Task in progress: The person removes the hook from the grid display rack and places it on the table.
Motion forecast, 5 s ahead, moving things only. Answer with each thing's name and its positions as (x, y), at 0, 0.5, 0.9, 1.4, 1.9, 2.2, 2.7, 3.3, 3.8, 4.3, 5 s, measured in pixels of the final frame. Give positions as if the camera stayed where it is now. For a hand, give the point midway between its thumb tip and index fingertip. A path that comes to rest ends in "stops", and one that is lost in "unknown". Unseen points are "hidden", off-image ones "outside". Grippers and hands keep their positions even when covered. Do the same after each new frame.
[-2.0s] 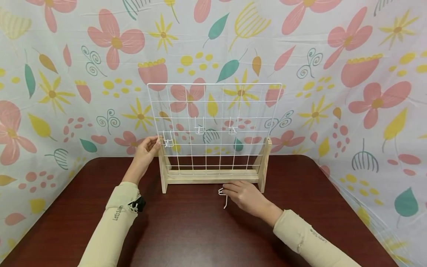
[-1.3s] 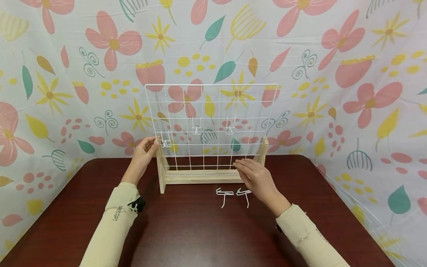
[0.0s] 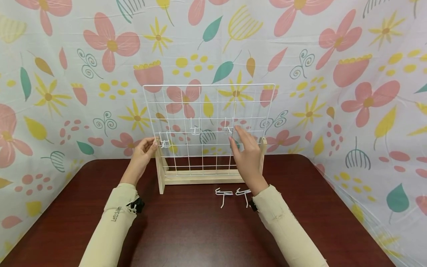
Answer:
white metal hook: (229, 129) (229, 129) (229, 127) (229, 125) (228, 123) (229, 123) (231, 128) (228, 138) (223, 144) (216, 152) (209, 161)
right hand: (239, 132) (236, 129) (235, 129) (233, 129) (233, 127) (233, 128) (236, 133) (235, 142) (229, 152) (223, 160) (218, 171)

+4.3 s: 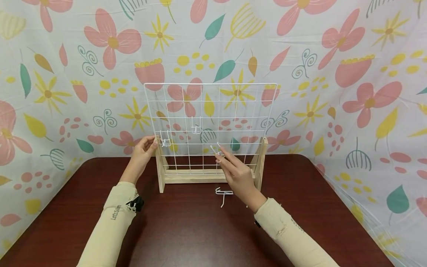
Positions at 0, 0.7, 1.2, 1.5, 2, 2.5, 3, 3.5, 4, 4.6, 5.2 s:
white metal hook: (217, 151) (210, 160) (207, 167) (207, 169) (205, 174) (202, 180) (201, 186) (201, 190) stops
right hand: (224, 159) (219, 170) (216, 175) (216, 178) (214, 182) (211, 186) (208, 191) (208, 197) (211, 199) (212, 200) (210, 202)

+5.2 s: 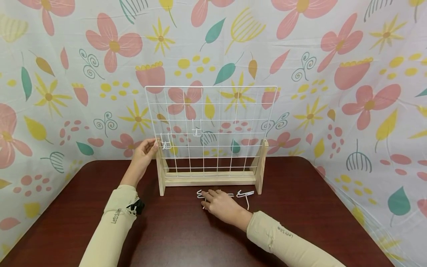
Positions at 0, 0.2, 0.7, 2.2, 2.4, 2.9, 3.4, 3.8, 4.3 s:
right hand: (211, 205) (212, 205) (212, 205) (214, 177) (215, 170) (216, 155) (212, 141) (206, 136) (202, 133)

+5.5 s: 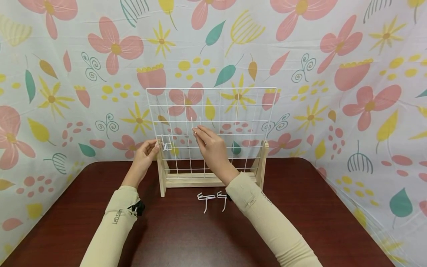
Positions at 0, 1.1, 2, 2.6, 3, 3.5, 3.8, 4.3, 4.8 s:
white metal hook: (196, 127) (203, 130) (216, 141) (224, 149) (228, 157) (234, 169) (235, 175) (236, 187) (237, 194)
right hand: (200, 132) (209, 136) (224, 149) (232, 157) (237, 165) (244, 178) (247, 185) (248, 193) (248, 202)

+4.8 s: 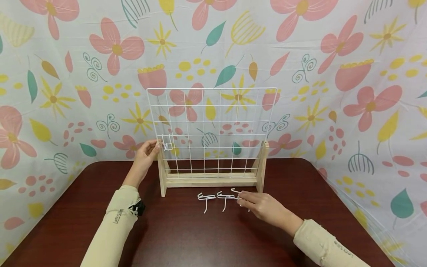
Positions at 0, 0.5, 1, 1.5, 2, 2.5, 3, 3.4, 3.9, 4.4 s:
white metal hook: (237, 194) (238, 202) (237, 203) (236, 203) (235, 203) (235, 205) (238, 205) stops
right hand: (249, 202) (248, 210) (249, 209) (246, 214) (244, 219) (244, 219) (243, 215) (240, 206) (230, 195) (219, 182)

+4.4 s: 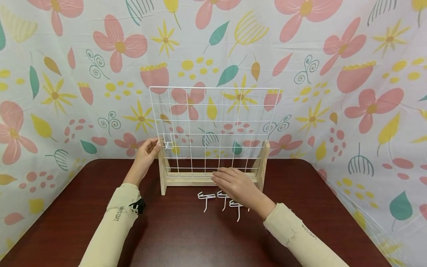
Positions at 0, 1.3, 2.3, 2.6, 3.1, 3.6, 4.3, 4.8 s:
right hand: (220, 181) (194, 160) (174, 149) (171, 148) (172, 147) (170, 146) (172, 145) (180, 149)

